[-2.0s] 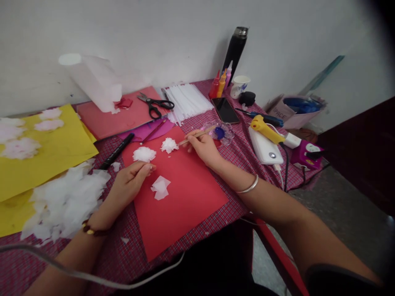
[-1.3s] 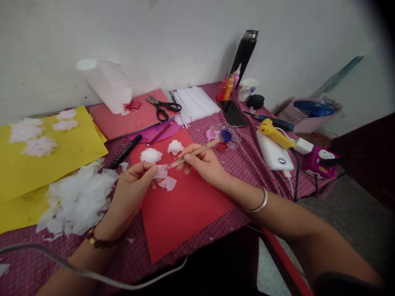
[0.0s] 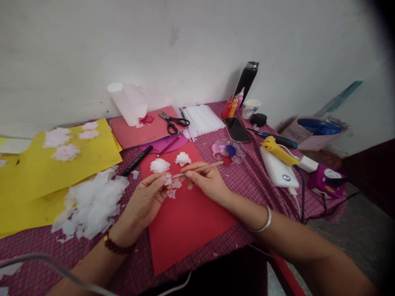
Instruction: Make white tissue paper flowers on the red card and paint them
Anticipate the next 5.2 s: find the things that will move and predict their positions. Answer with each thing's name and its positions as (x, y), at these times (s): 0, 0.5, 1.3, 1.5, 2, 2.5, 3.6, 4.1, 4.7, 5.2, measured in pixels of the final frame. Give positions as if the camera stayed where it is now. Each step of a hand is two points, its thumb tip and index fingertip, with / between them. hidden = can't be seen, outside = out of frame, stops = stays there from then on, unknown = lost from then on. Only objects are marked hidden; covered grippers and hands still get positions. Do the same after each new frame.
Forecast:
wooden craft stick: (198, 169) (197, 166) (208, 153) (207, 153) (206, 152) (207, 152) (202, 160) (201, 163) stops
small white tissue piece: (168, 178) (178, 183) (190, 164) (190, 163) hidden hidden hidden hidden hidden hidden
left hand: (170, 177)/(167, 177) (174, 191)/(179, 187) (177, 158)/(178, 160) (177, 162)/(178, 164) (187, 177)/(186, 180) (180, 168)/(180, 175) (169, 186)/(163, 188) (168, 184)/(167, 186) (169, 179)/(167, 182) (170, 183)/(169, 186)
right hand: (186, 172)/(182, 174) (189, 170)/(186, 172) (199, 151)/(200, 158) (199, 152)/(199, 157) (196, 154)/(193, 159) (202, 148)/(199, 154) (192, 160)/(192, 168) (192, 163)/(189, 169) stops

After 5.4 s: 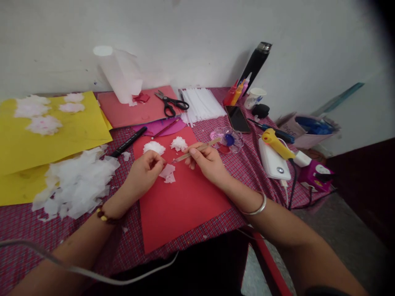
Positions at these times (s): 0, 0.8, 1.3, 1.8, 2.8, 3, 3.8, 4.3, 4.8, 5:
wooden craft stick: (197, 150) (197, 152) (198, 151) (198, 149) (202, 145) (204, 144) (185, 149) (201, 146) (183, 151) (183, 151)
small white tissue piece: (167, 171) (164, 157) (166, 159) (168, 159) (182, 155) (183, 146) (181, 150) (180, 152) hidden hidden
left hand: (163, 163)/(163, 164) (168, 158)/(162, 154) (161, 163)/(159, 150) (167, 158)/(164, 157) (177, 173)/(179, 171) (177, 176)/(180, 177) (177, 177)/(181, 180) stops
right hand: (189, 147)/(184, 154) (188, 152)/(181, 157) (189, 151)/(179, 152) (190, 148)/(185, 150) (189, 146)/(188, 152) (191, 144)/(188, 148) (186, 153)/(178, 153) (191, 146)/(184, 149) (184, 158)/(178, 158) (184, 157)/(178, 156)

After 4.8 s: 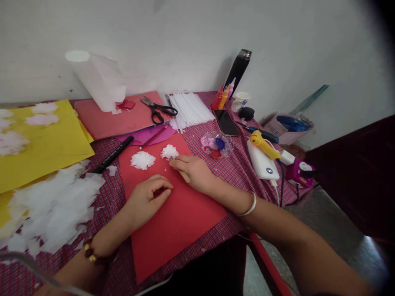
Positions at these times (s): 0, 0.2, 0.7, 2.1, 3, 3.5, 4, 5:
wooden craft stick: (175, 160) (174, 161) (190, 155) (189, 153) (202, 167) (196, 163) (190, 170) (189, 165)
small white tissue piece: hidden hidden hidden (103, 170) (175, 171) (156, 175) (153, 174) (158, 176)
left hand: (168, 190)/(173, 193) (168, 190)/(172, 193) (172, 195)/(177, 198) (104, 173)/(104, 171) (172, 187)/(169, 177) (160, 175)/(153, 176) (158, 175)/(154, 170) (157, 175)/(155, 174)
right hand: (176, 168)/(169, 168) (176, 167)/(169, 165) (181, 152)/(181, 161) (178, 159)/(180, 168) (175, 170)/(178, 169) (186, 161)/(172, 163) (177, 172)/(166, 173) (175, 172)/(171, 168)

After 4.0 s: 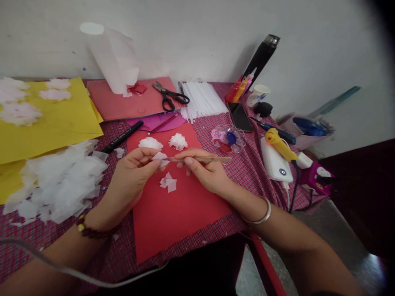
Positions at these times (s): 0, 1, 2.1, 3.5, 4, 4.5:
wooden craft stick: (200, 159) (199, 154) (216, 132) (202, 140) (209, 136) (208, 139)
small white tissue piece: (160, 160) (165, 162) (198, 143) (185, 142) hidden hidden
left hand: (165, 161)/(161, 156) (164, 161)/(162, 159) (179, 154)/(174, 154) (178, 141)/(175, 150) (173, 178)/(173, 170) (174, 174)/(165, 178)
right hand: (186, 159)/(174, 159) (184, 158)/(180, 155) (206, 130)/(203, 136) (191, 141)/(185, 144) (192, 142)/(190, 146) (191, 145)/(187, 152)

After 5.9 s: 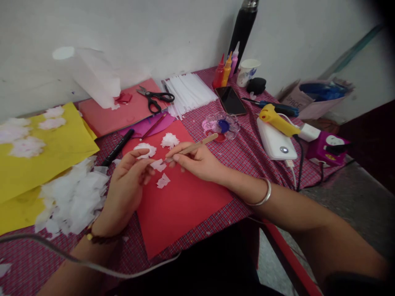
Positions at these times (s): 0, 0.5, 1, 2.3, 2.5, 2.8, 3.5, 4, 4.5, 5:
wooden craft stick: (192, 148) (192, 146) (189, 146) (178, 150) (176, 149) (201, 138) (196, 139) (194, 137) (193, 134) (197, 138)
small white tissue piece: (158, 165) (160, 165) (173, 173) (174, 147) (173, 147) hidden hidden hidden hidden hidden
left hand: (154, 160)/(150, 153) (160, 164)/(156, 163) (170, 183)/(177, 183) (180, 182)/(178, 170) (180, 182)/(178, 170) (178, 182)/(178, 170) (178, 182)/(179, 170) (178, 181)/(179, 170) (154, 164)/(160, 163) (153, 164)/(145, 178)
right hand: (172, 157)/(167, 161) (170, 157)/(166, 157) (169, 157)/(174, 166) (177, 156)/(173, 157) (176, 154)/(173, 155) (184, 137)/(179, 146) (178, 140)/(178, 145) (177, 141)/(174, 142) (177, 137)/(176, 140) (180, 142)/(175, 146)

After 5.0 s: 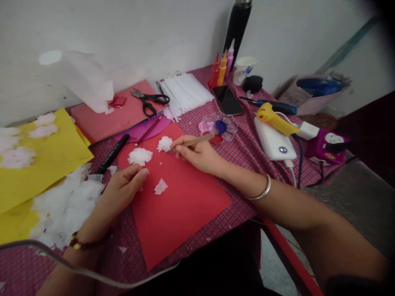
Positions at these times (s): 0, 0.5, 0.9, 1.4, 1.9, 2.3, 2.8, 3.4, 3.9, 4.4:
wooden craft stick: (194, 141) (187, 144) (188, 138) (188, 138) (152, 185) (114, 175) (103, 172) (116, 173) (118, 174) (120, 173)
yellow glue gun: (275, 119) (275, 119) (275, 119) (275, 119) (275, 119) (268, 109) (269, 111) (189, 161) stops
left hand: (149, 169)/(142, 185) (160, 178)/(151, 188) (159, 176)/(151, 187) (154, 167)/(152, 180) (149, 172)/(152, 171) (133, 176)/(131, 189) (119, 175)/(124, 182) (125, 179)/(133, 186) (127, 180)/(136, 186) (130, 180)/(136, 185)
right hand: (176, 146)/(172, 151) (176, 147)/(170, 150) (176, 140)/(173, 143) (179, 138)/(175, 142) (142, 189)/(136, 170) (275, 117)/(281, 90) (271, 116)/(271, 114) (184, 170)/(185, 167) stops

